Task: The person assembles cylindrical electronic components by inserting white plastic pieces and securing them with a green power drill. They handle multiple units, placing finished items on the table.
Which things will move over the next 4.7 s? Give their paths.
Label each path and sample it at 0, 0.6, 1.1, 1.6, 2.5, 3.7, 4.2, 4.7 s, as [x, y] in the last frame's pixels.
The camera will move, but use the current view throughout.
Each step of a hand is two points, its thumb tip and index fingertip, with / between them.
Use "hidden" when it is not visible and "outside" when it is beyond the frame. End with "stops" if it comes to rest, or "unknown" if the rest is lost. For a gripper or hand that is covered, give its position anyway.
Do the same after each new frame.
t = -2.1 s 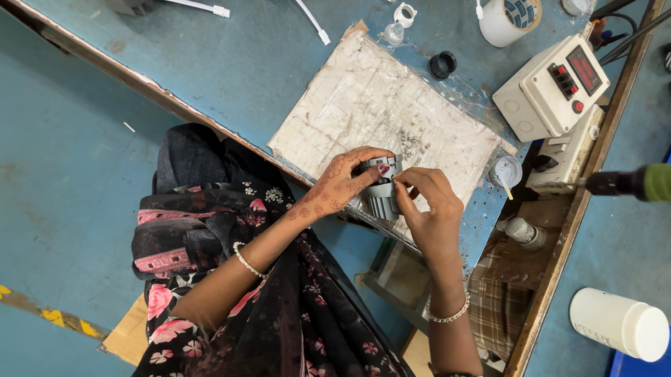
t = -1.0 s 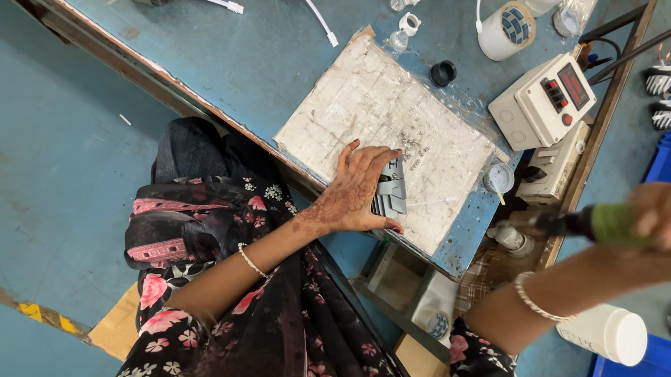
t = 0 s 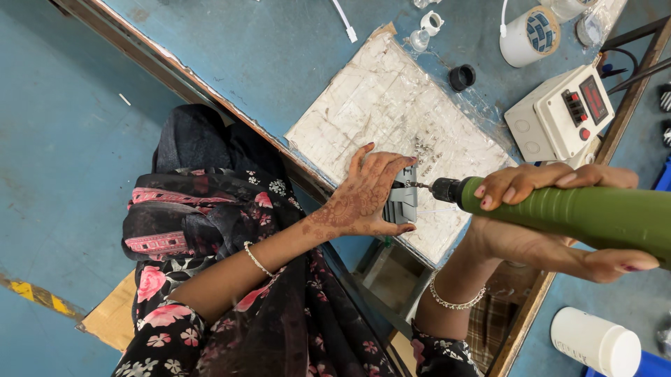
gray cylindrical lamp assembly with white wire: [402, 195] [401, 196] [403, 191] [403, 197] [437, 236] [377, 175] [227, 28] outside
green power drill: [545, 207] [539, 211] [520, 175] [566, 206] hidden hidden hidden hidden
left hand: [413, 234]/[411, 159] [413, 233]/[411, 159] [415, 230]/[411, 156] [413, 232]/[414, 158] [423, 293]/[457, 228] [393, 163]/[384, 82] [271, 16]/outside outside
right hand: [628, 276]/[573, 188] [605, 256]/[578, 182] [582, 236]/[553, 151] [573, 212]/[536, 153] [410, 262]/[437, 221] [440, 201]/[423, 187] [423, 197]/[425, 190] [420, 196]/[422, 193]

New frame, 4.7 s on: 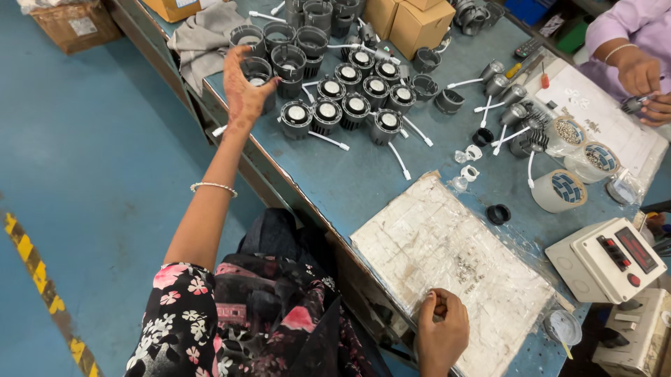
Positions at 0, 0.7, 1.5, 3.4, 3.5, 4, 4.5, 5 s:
gray cylindrical lamp assembly with white wire: [257, 82] [267, 48] stops
gray finned LED lamp body with white wire: [296, 119] [296, 119] [296, 119] [296, 122] [296, 124] [397, 246] [397, 226] [396, 227]
gray ring-shaped lamp collar: [449, 101] [449, 101] [449, 101] [449, 101] [449, 101] [449, 101] [449, 101] [439, 89]
dark gray cylindrical lamp housing: [246, 42] [252, 37] outside stops
left hand: [281, 79]/[248, 45] [273, 58]/[265, 42] [276, 46]/[293, 16] outside outside [327, 208]/[340, 210] [358, 207]/[361, 204] [352, 206]/[355, 202]
right hand: [431, 297]/[433, 295] [322, 46]/[303, 25] [329, 58]/[307, 36] [293, 144]/[279, 106] [291, 147]/[283, 103] [378, 260]/[388, 218] [398, 215]/[415, 188] [435, 99]/[450, 86]

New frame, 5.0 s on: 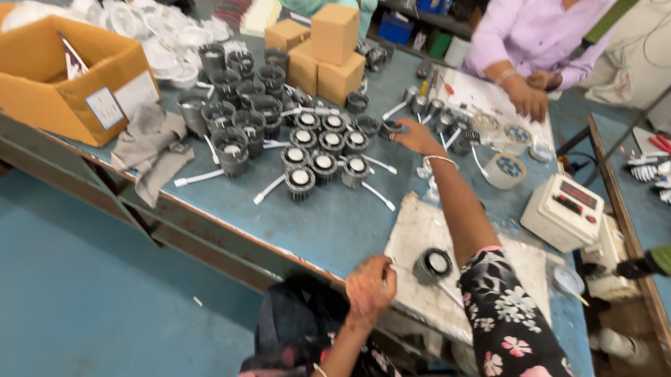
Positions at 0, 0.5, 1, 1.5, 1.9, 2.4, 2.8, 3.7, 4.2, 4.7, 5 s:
gray finned LED lamp body with white wire: [433, 266] [433, 266] [433, 266] [447, 271] [458, 290] [454, 293] [449, 293] [450, 298] [455, 298] [467, 303] [467, 303]
gray ring-shaped lamp collar: [390, 130] [419, 130] [520, 329] [537, 344] [524, 328] [514, 323] [538, 326] [468, 289] [472, 290] [499, 294] outside
left hand: [388, 266]/[389, 260] [398, 266]/[398, 259] [415, 286]/[408, 247] [453, 292]/[442, 251] [463, 316]/[455, 267] [455, 317]/[447, 273] [452, 318]/[447, 274] [451, 323]/[445, 283] [454, 321]/[448, 277] [454, 323]/[454, 262] outside
right hand: [390, 139]/[396, 123] [432, 133]/[427, 140] [556, 332]/[509, 317] [564, 353]/[516, 323] [542, 330]/[531, 311] [492, 332]/[523, 300] [535, 333]/[547, 308] [455, 312]/[471, 269] [456, 315]/[465, 267] [475, 315]/[497, 274] outside

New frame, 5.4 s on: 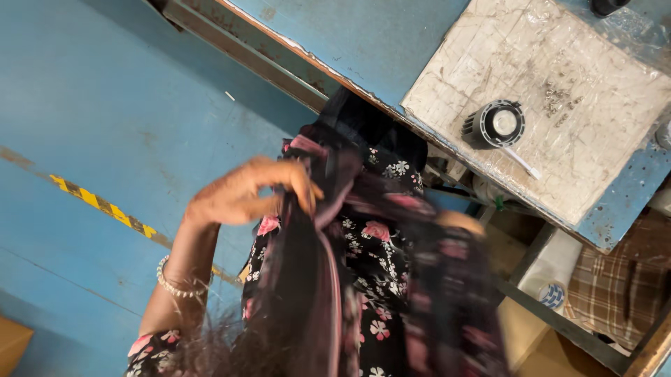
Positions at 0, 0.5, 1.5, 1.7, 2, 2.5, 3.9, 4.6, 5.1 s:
gray finned LED lamp body with white wire: [495, 125] [495, 125] [495, 125] [495, 125] [495, 125] [477, 126] [472, 123] stops
gray ring-shaped lamp collar: hidden hidden [560, 222] [572, 197] [525, 127] [500, 119] stops
left hand: [281, 203]/[305, 205] [342, 129]/[353, 122] [380, 222]/[390, 208] [339, 214]/[347, 185] [439, 174]/[451, 90] [464, 158]/[481, 105] stops
right hand: [425, 262]/[419, 227] [519, 327]/[518, 272] [560, 245]/[562, 191] [558, 216]/[564, 173] [496, 153]/[522, 114] [468, 147]/[520, 89] [472, 151]/[509, 85] [474, 154]/[509, 90] [478, 152]/[506, 91]

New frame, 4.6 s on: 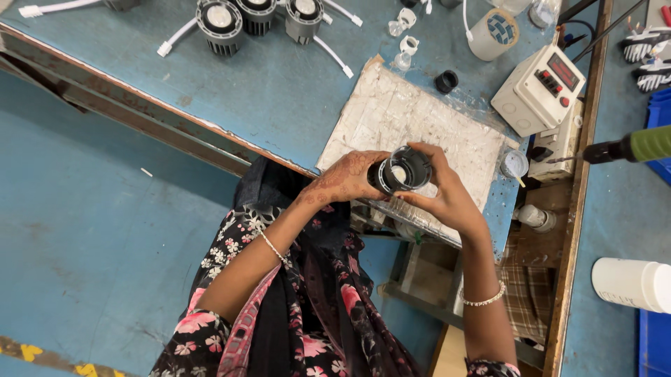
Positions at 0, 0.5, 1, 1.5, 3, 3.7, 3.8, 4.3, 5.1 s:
gray finned LED lamp body with white wire: [388, 176] [387, 174] [385, 171] [387, 170] [397, 221] [400, 255] [400, 256] [400, 236] [401, 194]
gray ring-shaped lamp collar: [408, 169] [410, 170] [410, 165] [407, 166] [411, 190] [405, 220] [404, 221] [408, 206] [409, 169]
left hand: [386, 200]/[394, 158] [385, 200]/[395, 156] [385, 199]/[396, 158] [387, 195]/[395, 156] [403, 197]/[414, 152] [427, 236]/[442, 213] [427, 240]/[441, 217] [417, 225]/[437, 189] [403, 218]/[410, 151]
right hand: [395, 199]/[410, 146] [398, 197]/[409, 146] [398, 185]/[413, 142] [388, 188]/[412, 143] [398, 219]/[443, 163] [403, 256]/[447, 183] [403, 260]/[447, 186] [397, 239]/[437, 175] [398, 188]/[419, 156]

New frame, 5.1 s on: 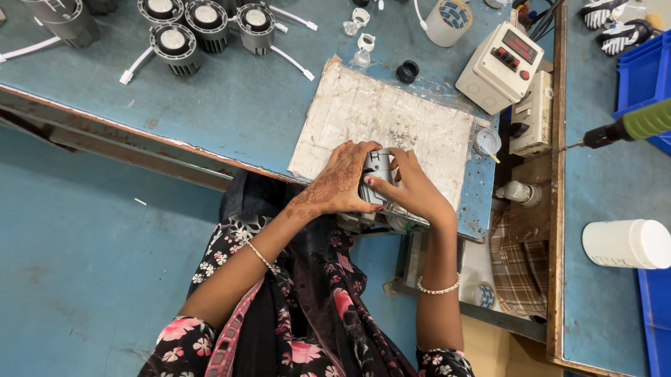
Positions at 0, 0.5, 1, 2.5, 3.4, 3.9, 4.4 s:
right hand: [369, 183]/[387, 150] [372, 183]/[379, 155] [390, 134]/[394, 132] [380, 167]/[377, 159] [384, 166]/[384, 163] [442, 136]/[450, 127] outside

